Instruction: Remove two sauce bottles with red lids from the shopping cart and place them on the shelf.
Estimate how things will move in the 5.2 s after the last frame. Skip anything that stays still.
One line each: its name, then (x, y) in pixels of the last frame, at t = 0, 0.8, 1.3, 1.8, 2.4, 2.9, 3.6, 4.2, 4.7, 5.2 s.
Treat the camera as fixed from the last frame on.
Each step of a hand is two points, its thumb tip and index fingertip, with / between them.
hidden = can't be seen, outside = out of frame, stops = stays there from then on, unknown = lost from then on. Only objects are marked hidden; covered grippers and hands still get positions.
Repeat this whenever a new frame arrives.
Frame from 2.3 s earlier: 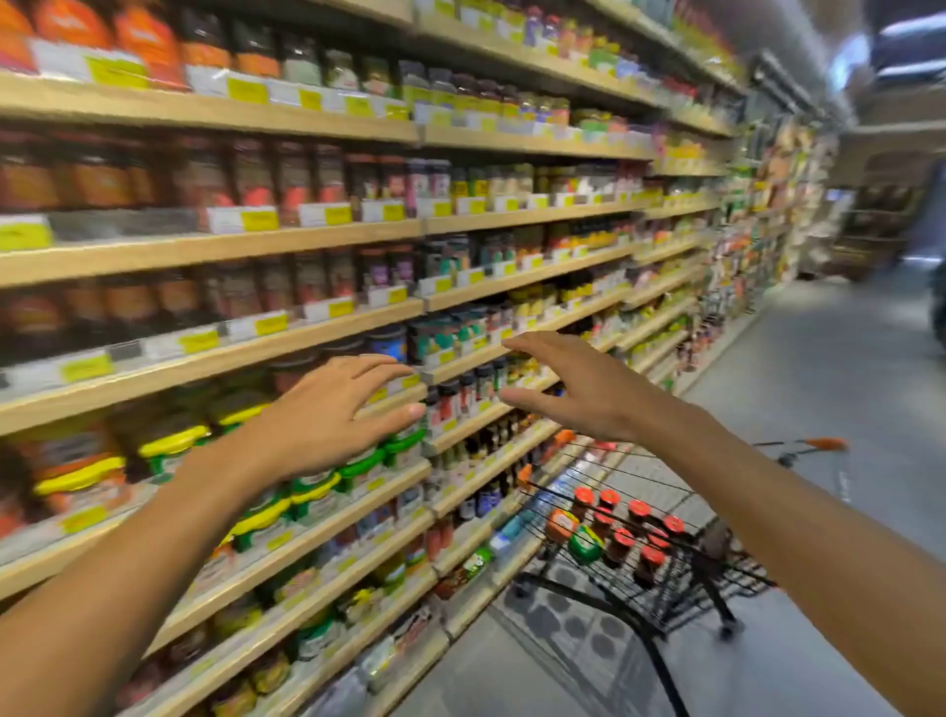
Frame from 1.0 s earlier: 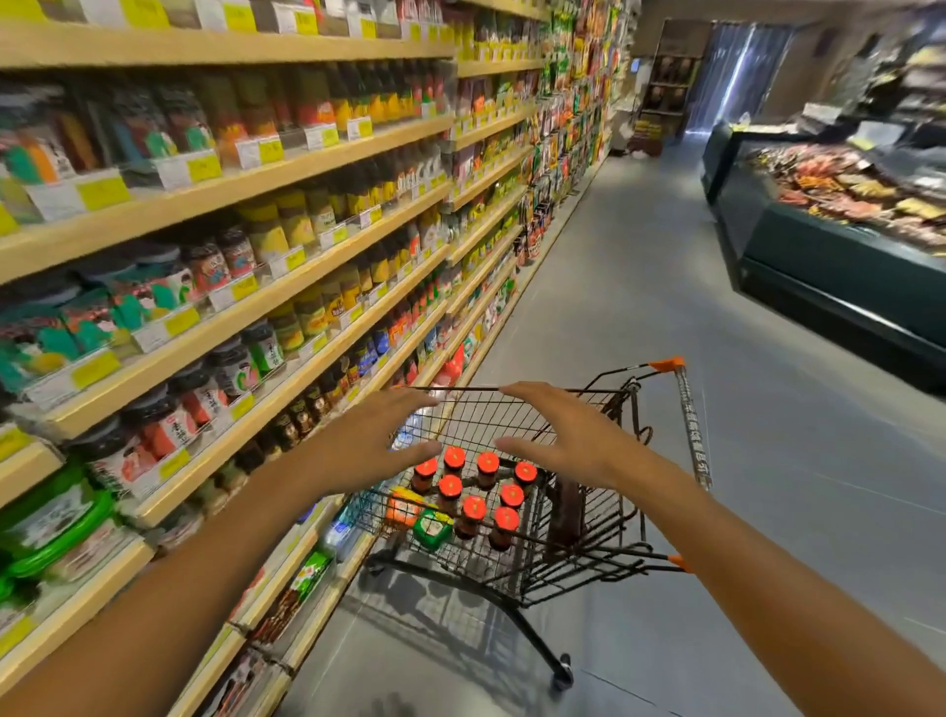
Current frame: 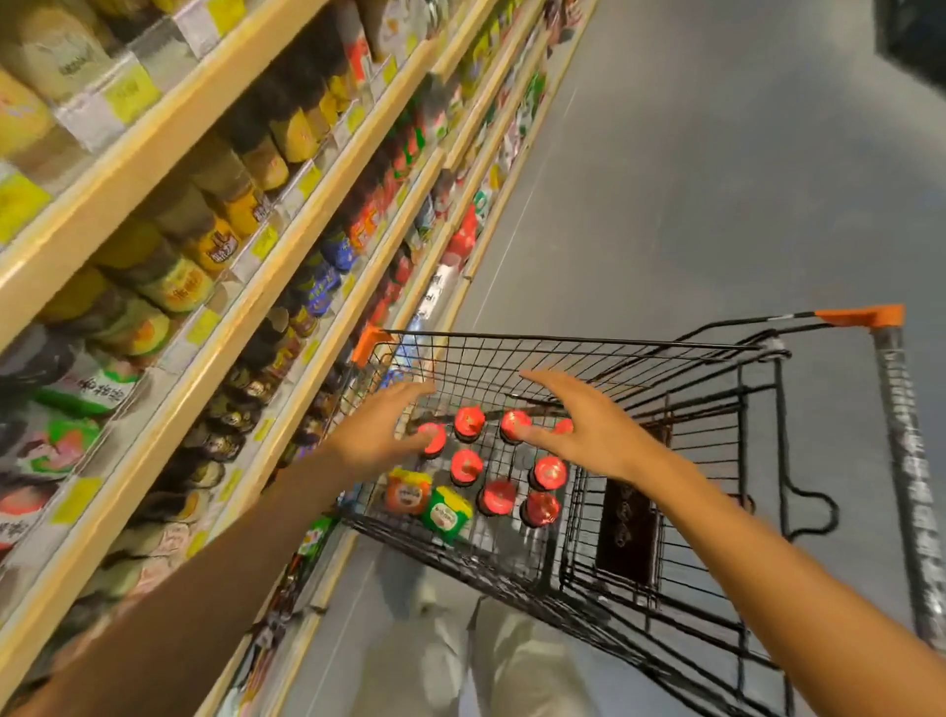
red-lidded sauce jar: (430, 439) (430, 439) (431, 442) (419, 426) (402, 408) (383, 374) (103, 376) hidden hidden hidden
red-lidded sauce jar: (469, 424) (469, 424) (469, 424) (469, 424) (469, 425) (466, 378) (369, 247) hidden hidden hidden
left hand: (438, 429)/(437, 382) (423, 464)/(415, 411) (437, 461)/(434, 425) (430, 445)/(420, 412) (418, 424)/(398, 393) (400, 390)/(376, 360) (174, 399)/(31, 317) unknown
right hand: (516, 428)/(522, 369) (466, 441)/(474, 405) (469, 447)/(475, 412) (465, 441)/(478, 404) (457, 444)/(475, 417) (447, 394)/(472, 367) (339, 287)/(370, 192) unknown

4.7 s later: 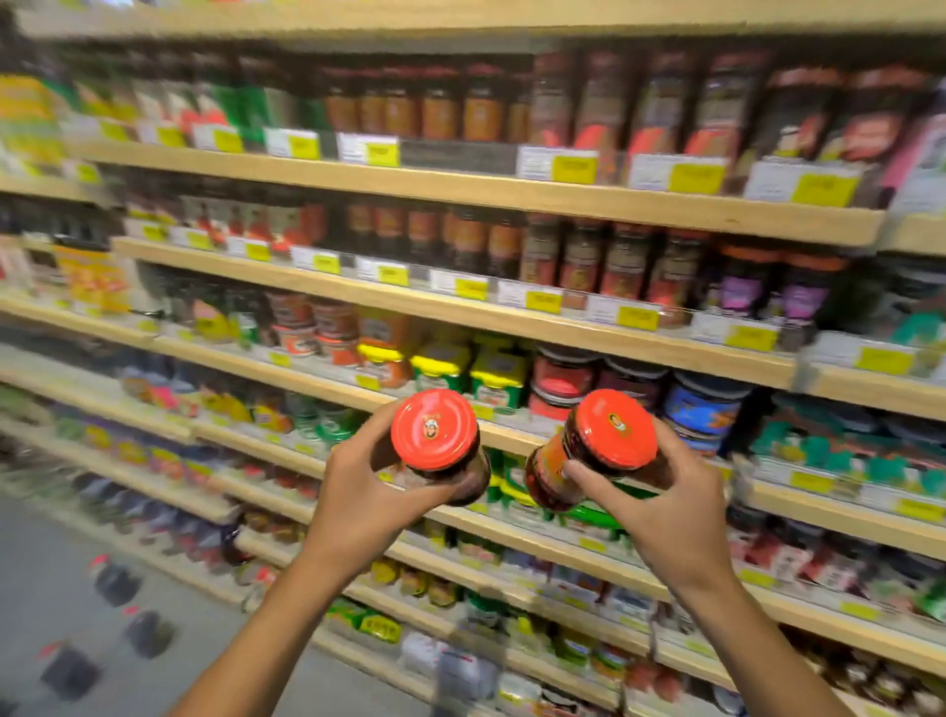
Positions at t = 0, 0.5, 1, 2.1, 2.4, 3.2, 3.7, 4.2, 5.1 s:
red-lidded sauce jar: (442, 446) (242, 386) (239, 269) (107, 91) (134, 101) (150, 97) (160, 72) (233, 66) (289, 88)
red-lidded sauce jar: (593, 449) (395, 387) (367, 284) (258, 70) (294, 67) (341, 97) (322, 91) stops
left hand: (478, 485)/(445, 406) (290, 417)/(248, 345) (275, 308)/(244, 240) (150, 132)/(129, 68) (179, 146)/(149, 77) (190, 139)/(165, 78) (200, 104)/(172, 54) (272, 84)/(233, 43) (314, 96)/(281, 108)
right hand: (568, 475)/(602, 415) (368, 421)/(403, 359) (346, 306)/(376, 258) (237, 92)/(282, 40) (275, 89)/(316, 35) (317, 91)/(374, 114) (285, 89)/(367, 69) (321, 106)/(356, 62) (341, 126)/(368, 87)

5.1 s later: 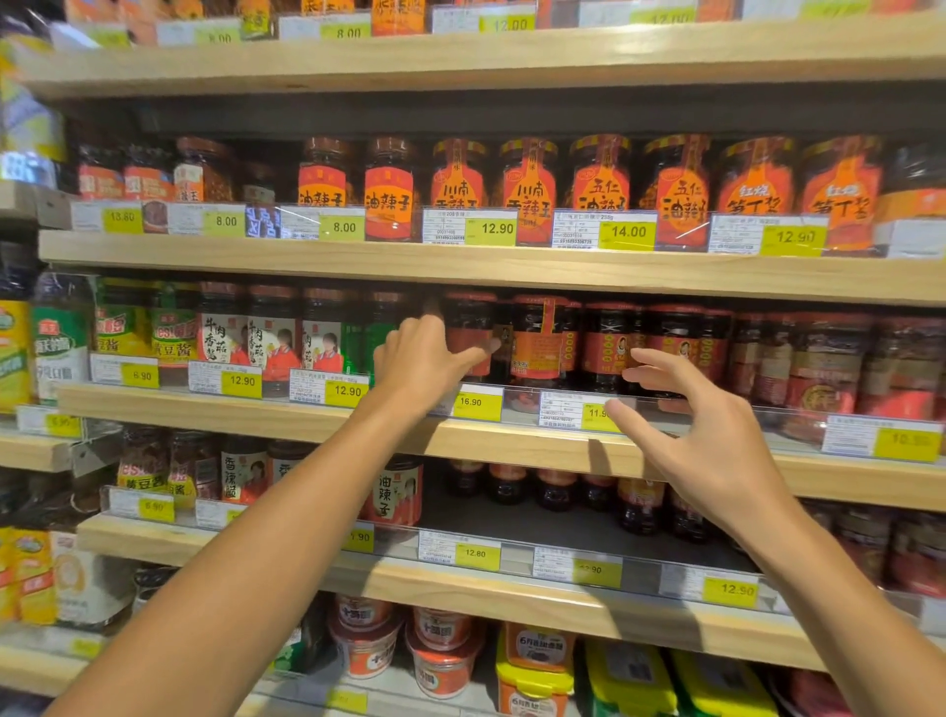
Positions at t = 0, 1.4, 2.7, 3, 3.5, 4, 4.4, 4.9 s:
left hand: (494, 342)/(437, 353) outside unknown
right hand: (613, 406)/(631, 350) outside unknown

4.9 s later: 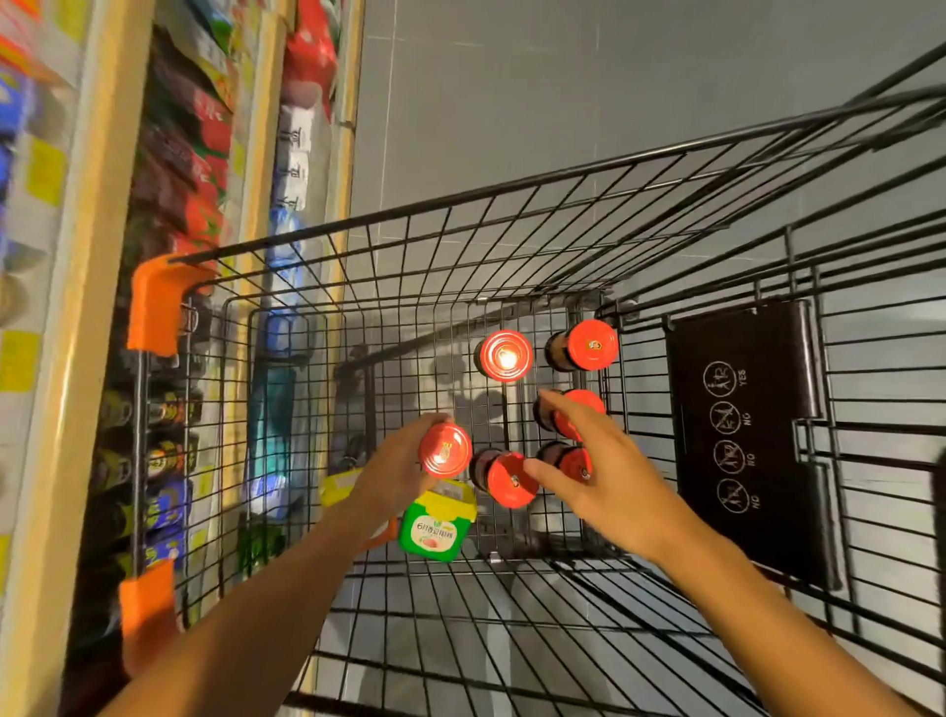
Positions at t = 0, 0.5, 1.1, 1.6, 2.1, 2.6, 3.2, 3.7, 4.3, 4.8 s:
red-lidded sauce jar: (445, 449) (406, 389) (365, 356) (323, 331) hidden hidden hidden hidden hidden hidden
red-lidded sauce jar: (504, 356) (504, 356) (501, 356) (497, 336) hidden hidden hidden hidden hidden hidden
left hand: (442, 477)/(447, 421) (438, 421)/(403, 365) (409, 379)/(367, 329) (370, 365)/(323, 298) unknown
right hand: (529, 463)/(542, 384) (507, 422)/(533, 347) (490, 390)/(508, 341) (458, 371)/(505, 301) unknown

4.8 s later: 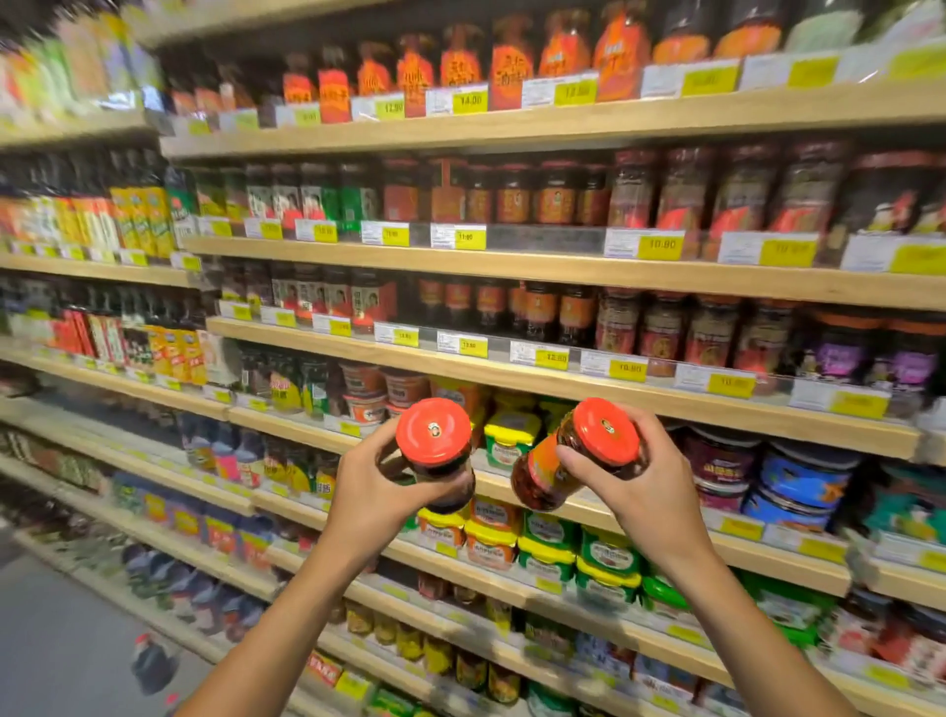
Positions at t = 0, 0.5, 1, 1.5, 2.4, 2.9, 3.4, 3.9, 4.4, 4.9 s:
red-lidded sauce jar: (439, 449) (428, 371) (397, 294) (409, 251) (406, 228) (404, 232) (449, 168) (483, 188) (493, 197) (500, 200)
red-lidded sauce jar: (578, 452) (548, 367) (492, 292) (521, 177) (558, 193) (550, 202) stops
left hand: (466, 484)/(439, 421) (452, 387)/(432, 333) (390, 305)/(375, 253) (387, 262)/(379, 214) (390, 239)/(380, 187) (398, 245)/(376, 190) (436, 180)/(419, 137) (477, 201)/(457, 160) (479, 187)/(445, 182) (457, 213)/(452, 176)
right hand: (564, 458)/(594, 407) (529, 363)/(561, 320) (448, 282)/(482, 249) (467, 177)/(520, 136) (508, 174)/(558, 181) (507, 191)/(556, 182) (514, 202)/(567, 169) (539, 205)/(577, 165) (536, 217)/(571, 179) (527, 228)/(555, 190)

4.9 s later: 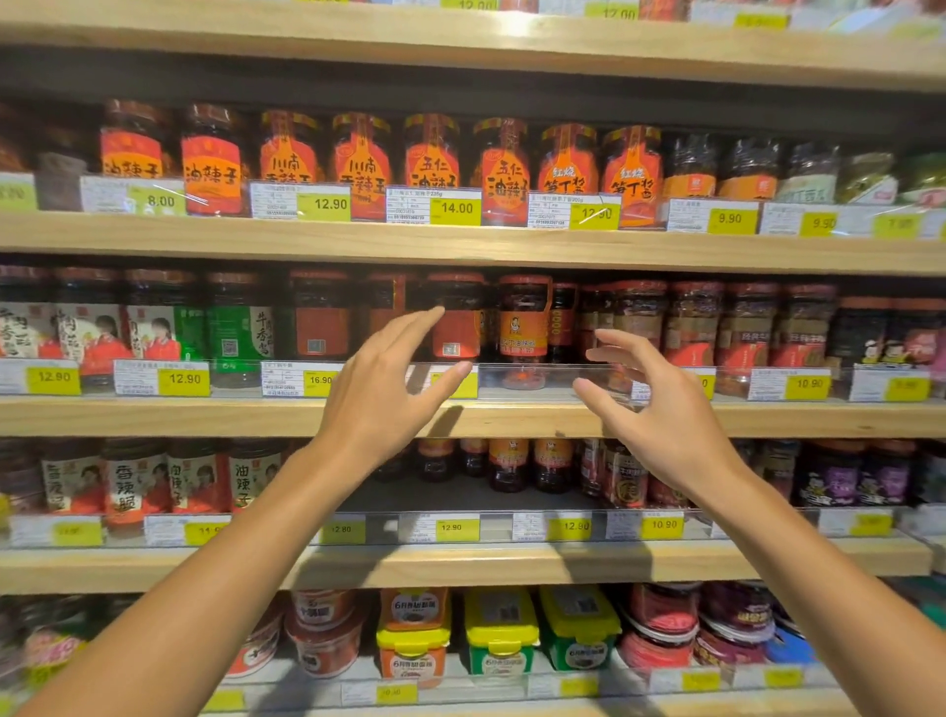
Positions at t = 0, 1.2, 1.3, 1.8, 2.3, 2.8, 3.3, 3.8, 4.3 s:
left hand: (467, 361)/(441, 304) outside/(815, 611) outside outside unknown
right hand: (580, 383)/(598, 329) outside outside unknown

